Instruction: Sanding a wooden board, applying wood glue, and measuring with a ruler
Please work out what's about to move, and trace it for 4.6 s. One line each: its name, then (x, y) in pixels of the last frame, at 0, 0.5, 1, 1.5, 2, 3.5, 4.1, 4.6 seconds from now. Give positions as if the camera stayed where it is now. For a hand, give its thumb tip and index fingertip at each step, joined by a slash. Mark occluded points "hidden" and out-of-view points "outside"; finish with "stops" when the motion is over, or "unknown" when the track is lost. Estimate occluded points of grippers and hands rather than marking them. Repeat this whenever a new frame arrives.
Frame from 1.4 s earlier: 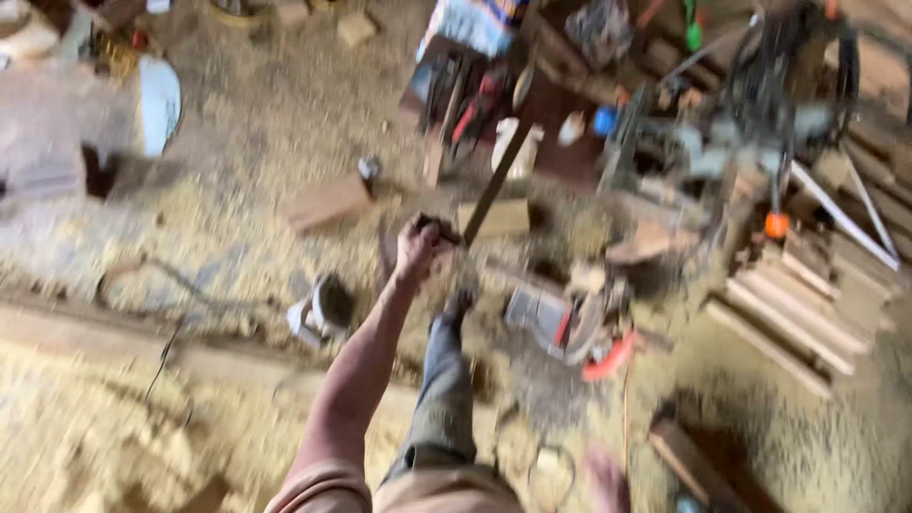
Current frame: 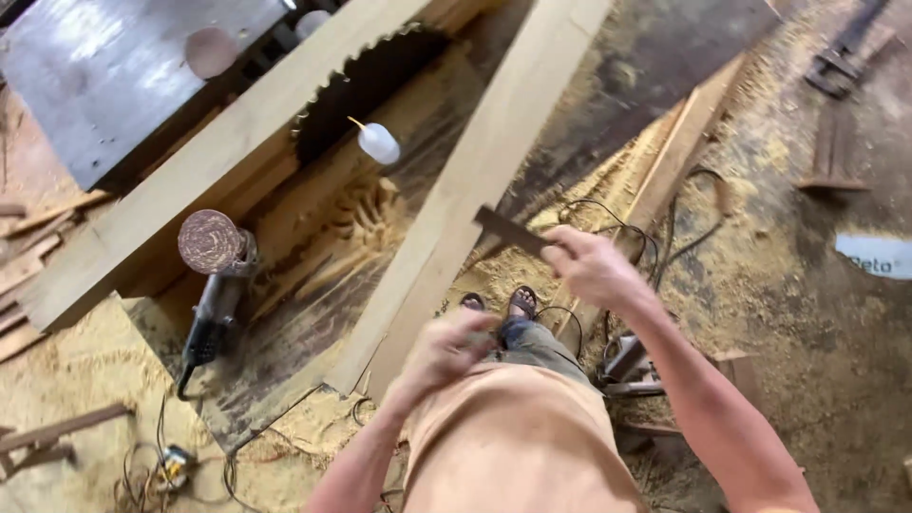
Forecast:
steel try square ruler: (524, 239) (497, 199) (506, 203) (506, 203) (504, 200) (505, 196) (505, 203) (564, 109)
left hand: (492, 338)/(498, 316) (447, 172)/(439, 163) (448, 162)/(438, 149) (441, 159)/(442, 147) (443, 160)/(443, 147) (441, 159)/(444, 148) (441, 169)/(444, 157) (451, 214)/(453, 174)
right hand: (545, 249)/(539, 247) (506, 200)/(502, 198) (505, 194)/(501, 199) (506, 196)/(503, 197) (508, 200)/(503, 198) (510, 203)/(506, 201) (510, 202)/(506, 199) (465, 164)/(459, 159)

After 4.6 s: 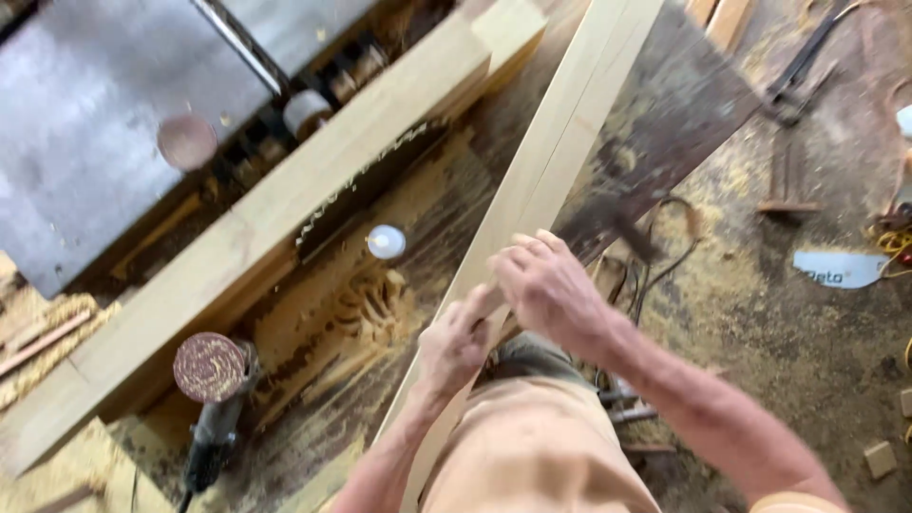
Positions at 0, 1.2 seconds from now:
steel try square ruler: (591, 225) (482, 241)
left hand: (481, 323)/(483, 286) (507, 426)/(507, 409)
right hand: (504, 290)/(496, 284) (646, 326)/(642, 317)

